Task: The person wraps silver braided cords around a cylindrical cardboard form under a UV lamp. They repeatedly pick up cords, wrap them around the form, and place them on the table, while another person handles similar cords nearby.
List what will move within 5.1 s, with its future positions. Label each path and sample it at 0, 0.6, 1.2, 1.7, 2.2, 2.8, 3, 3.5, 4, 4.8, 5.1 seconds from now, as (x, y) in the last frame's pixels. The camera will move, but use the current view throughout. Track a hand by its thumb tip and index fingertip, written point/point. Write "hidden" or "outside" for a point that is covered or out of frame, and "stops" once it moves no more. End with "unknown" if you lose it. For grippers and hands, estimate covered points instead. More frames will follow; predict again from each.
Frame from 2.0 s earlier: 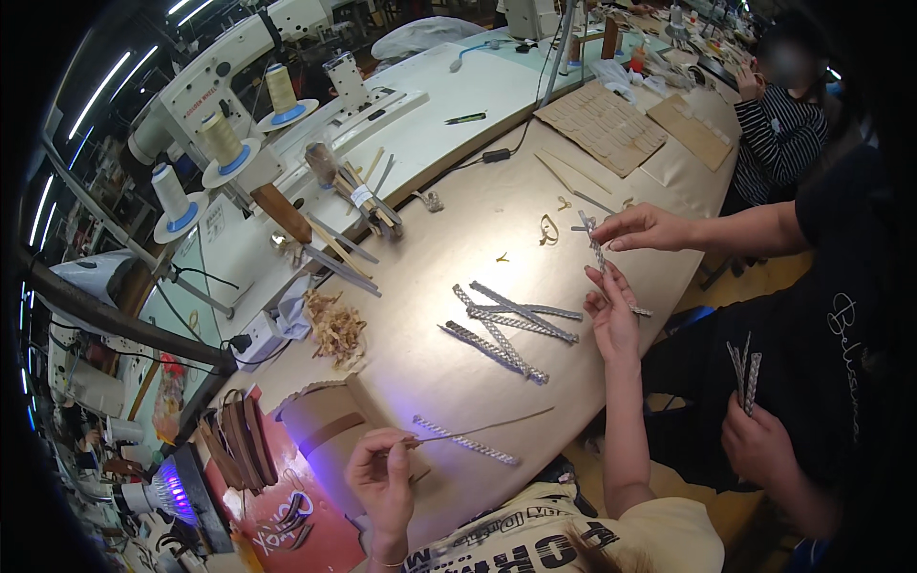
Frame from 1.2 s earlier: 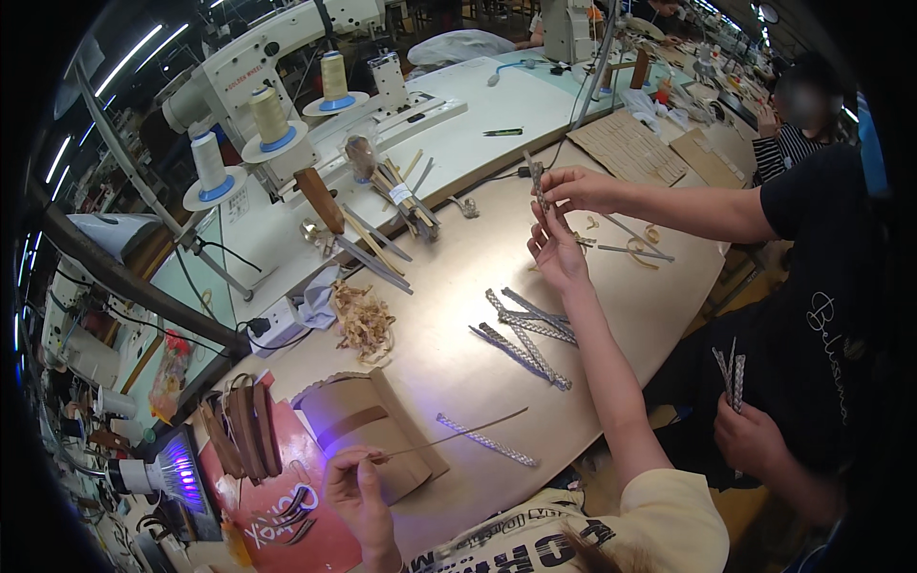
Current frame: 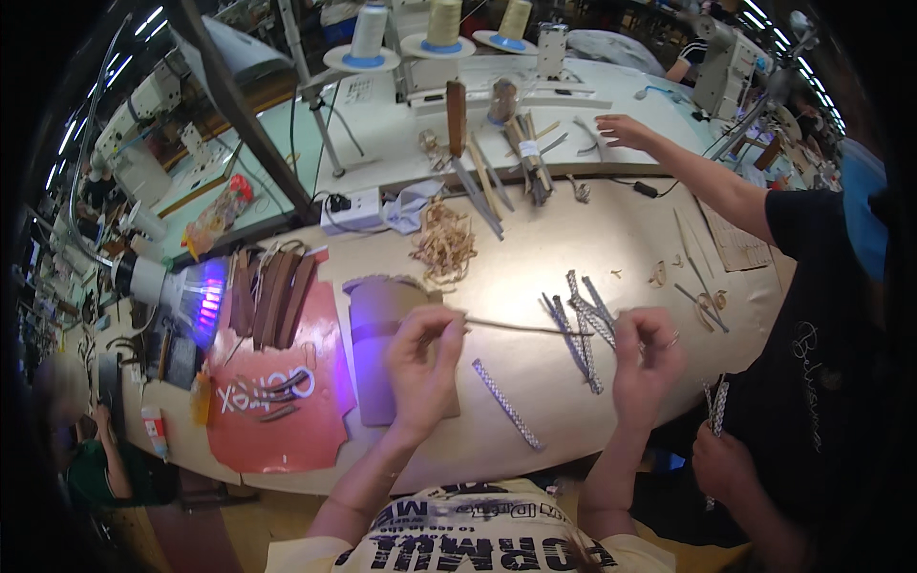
silver braided cord: (507, 405) (507, 405) (507, 405) (507, 405) (507, 405) (507, 405) (507, 405) (507, 405) (507, 405) (509, 406) (535, 421)
thin gray leather strip: (527, 328) (593, 313) (567, 285) (550, 279) (533, 316) (538, 280) (522, 267) (375, 260) (320, 313) (556, 493) hidden
tan tape backing strip: hidden hidden hidden hidden hidden hidden hidden (492, 240) (485, 204) hidden hidden
left hand: (459, 321)/(462, 317) (512, 371)/(520, 347) (506, 370)/(519, 342) (505, 363)/(515, 336) (502, 345)/(512, 326) (488, 312)/(496, 294) (471, 294)/(476, 279) (305, 275)/(313, 275) (267, 343)/(269, 333) (503, 437)/(515, 418) (528, 420)/(526, 412)
right hand: (615, 319)/(618, 315) (524, 373)/(527, 358) (524, 367)/(523, 349) (525, 360)/(523, 343) (522, 343)/(520, 336) (511, 308)/(510, 302) (491, 292)/(491, 286) (541, 238)/(529, 248) (495, 218)/(513, 230) (557, 467)/(551, 479) (580, 439)/(571, 451)

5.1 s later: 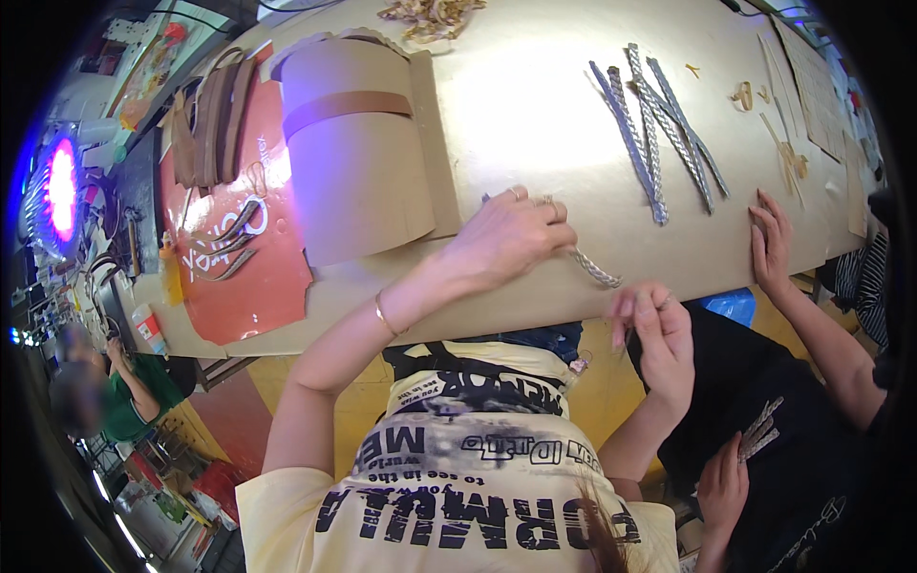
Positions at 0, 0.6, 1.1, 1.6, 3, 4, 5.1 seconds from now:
silver braided cord: (570, 251) (554, 241) (547, 239) (559, 233) (599, 151) (611, 142) (581, 233)
thin gray leather strip: hidden hidden hidden hidden (576, 285) (577, 291) (630, 279)
left hand: (560, 248)/(559, 236) (524, 270)/(540, 231) (528, 303)/(519, 227) (544, 287)/(546, 224) (602, 161)/(585, 95) (625, 226)/(588, 116) (589, 306)/(591, 230)
right hand: (635, 296)/(620, 311) (578, 300)/(588, 303) (596, 300)/(619, 265) (626, 284)/(626, 277) (584, 286)/(582, 284) (586, 294)/(583, 292) (631, 285)/(625, 281)

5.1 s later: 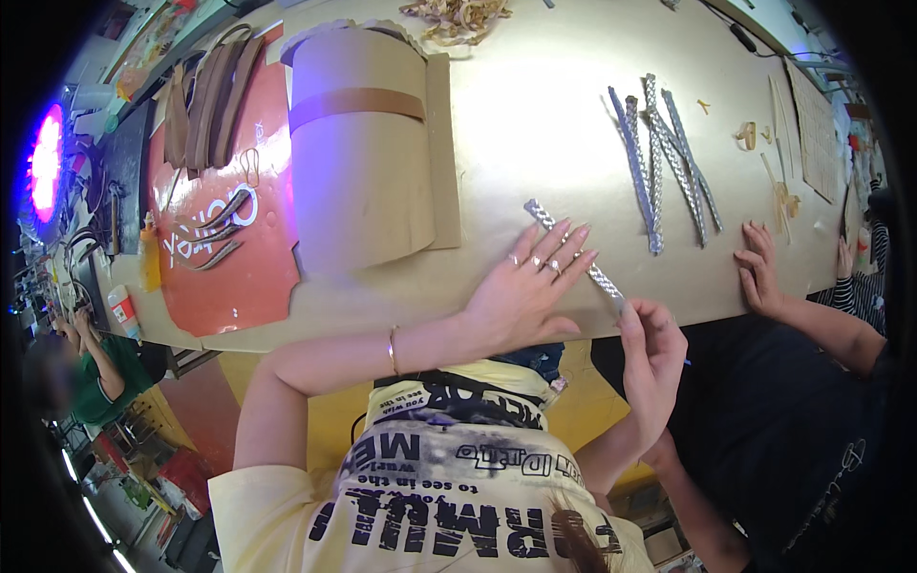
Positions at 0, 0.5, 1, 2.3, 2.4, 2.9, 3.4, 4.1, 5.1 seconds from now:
silver braided cord: (577, 255) (534, 239) (533, 242) (551, 254) (551, 254) (547, 253) (542, 247) (546, 249) (558, 262)
thin gray leather strip: (623, 305) (538, 245) (535, 245) (553, 259) (553, 260) (550, 259) (538, 249) (545, 255) (557, 266)
left hand: (577, 327)/(586, 253) (519, 305)/(514, 248) (520, 307)/(516, 248) (508, 292)/(515, 236) (508, 291)/(515, 235) (507, 292)/(512, 236) (520, 305)/(540, 254) (524, 317)/(540, 262) (525, 312)/(548, 267)
right hand: (624, 312)/(617, 307) (551, 250)/(551, 249) (545, 246)/(547, 245) (564, 260)/(572, 271) (562, 261)/(571, 273) (561, 259)/(570, 273) (560, 259)/(570, 269) (557, 256)/(564, 269) (573, 274)/(579, 285)

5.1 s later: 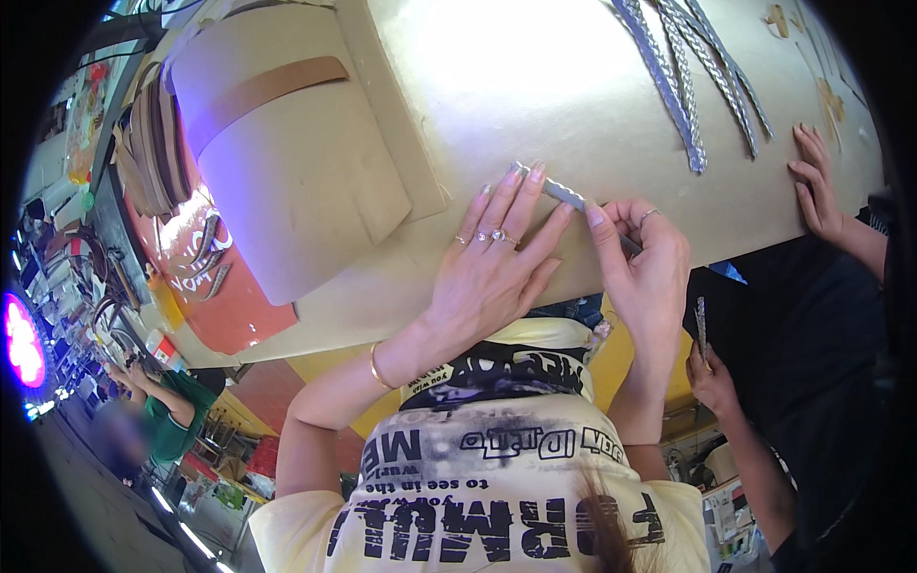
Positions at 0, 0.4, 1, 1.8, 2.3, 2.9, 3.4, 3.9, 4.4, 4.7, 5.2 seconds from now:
silver braided cord: (576, 196) (575, 197) (571, 194) (556, 184) (552, 185) (557, 186) (553, 188) (563, 195) (559, 196) (562, 194) (545, 188)
thin gray leather strip: (576, 202) (576, 204) (566, 196) (561, 194) (560, 195) (556, 193) (553, 194) (566, 205) (564, 205) (567, 204) (541, 194)
left hand: (547, 262)/(565, 205) (547, 260)/(552, 190) (545, 253)/(564, 191) (527, 250)/(539, 185) (521, 251)/(549, 194) (511, 245)/(561, 199) (513, 243)/(577, 204) (523, 251)/(580, 209) (530, 260)/(593, 217) (539, 258)/(597, 218) (552, 268)/(601, 224)
right hand: (597, 211)/(608, 221) (596, 209)/(607, 220) (585, 207)/(594, 218) (591, 210)/(599, 220) (589, 208)/(596, 221) (614, 225)/(622, 237) (613, 223)/(616, 236) (632, 237)/(635, 248) (632, 236)/(632, 247) (640, 234)/(641, 239) (633, 221)/(639, 230)

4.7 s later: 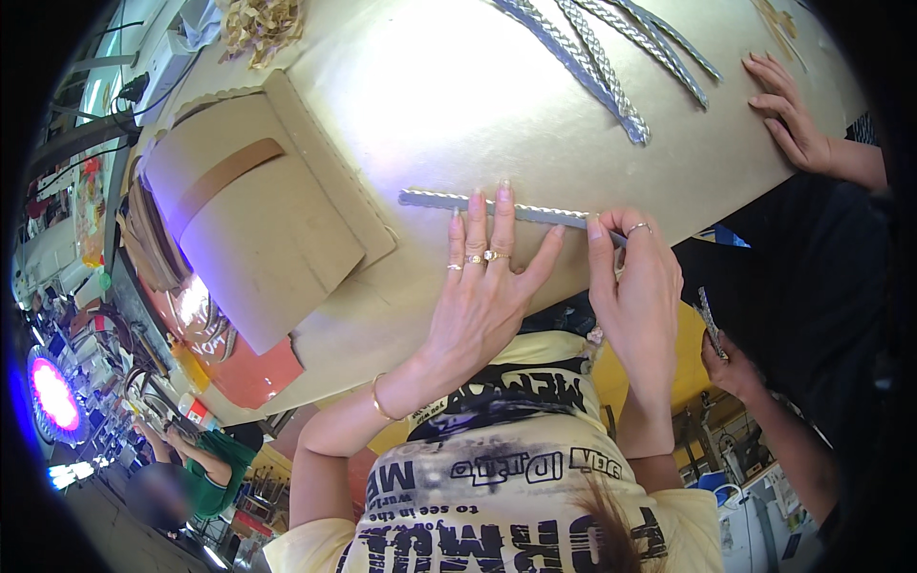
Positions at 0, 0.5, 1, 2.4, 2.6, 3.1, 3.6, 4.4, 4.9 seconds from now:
silver braided cord: (513, 206) (496, 204) (495, 206) (493, 208) (495, 207) (504, 208) stops
thin gray leather strip: (520, 215) (494, 211) (493, 212) (491, 215) (492, 214) (504, 215) stops
left hand: (509, 274)/(555, 221) (527, 281)/(562, 226) (542, 282)/(563, 223) (535, 284)/(561, 220) (538, 280)/(560, 215) (533, 278)/(565, 216) (538, 274)/(565, 212) (568, 275)/(591, 225) (571, 273)/(592, 219)
right hand: (598, 226)/(604, 231) (587, 215)/(599, 222) (581, 224)/(594, 226) (586, 213)/(600, 218) (596, 220)/(608, 224) (614, 217)/(623, 227) (613, 209)/(621, 224) (614, 208)/(626, 222) (618, 206)/(632, 218)

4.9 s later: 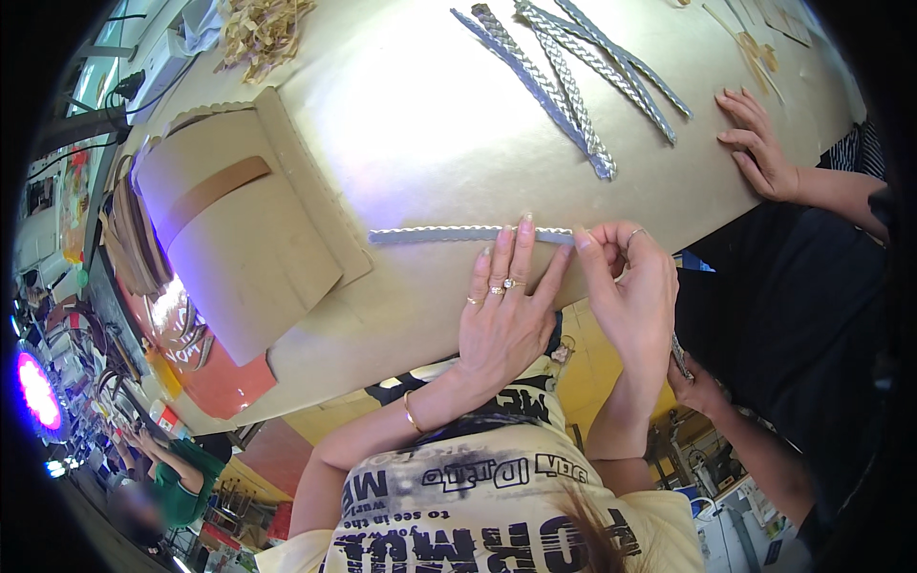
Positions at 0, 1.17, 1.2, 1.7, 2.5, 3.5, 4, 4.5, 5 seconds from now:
silver braided cord: (477, 228) (476, 233) (478, 228) (488, 227) (483, 229) (557, 300) (722, 276) (758, 179) (843, 279)
thin gray leather strip: (477, 235) (476, 240) (477, 235) (487, 234) (483, 237) (553, 303) (719, 278) (756, 182) (842, 281)
left hand: (538, 297)/(560, 247) (535, 301)/(554, 249) (536, 299)/(552, 246) (534, 288)/(550, 236) (496, 291)/(475, 228) (429, 289)/(384, 250) (433, 296)/(404, 258) (459, 295)/(434, 253) (476, 292)/(478, 260)
right hand: (584, 235)/(597, 246) (577, 238)/(587, 249) (578, 237)/(588, 248) (594, 240)/(604, 246) (595, 236)/(617, 227) (521, 264)/(535, 257) (664, 287)/(663, 277) (736, 236)/(722, 224) (601, 97)/(617, 90)

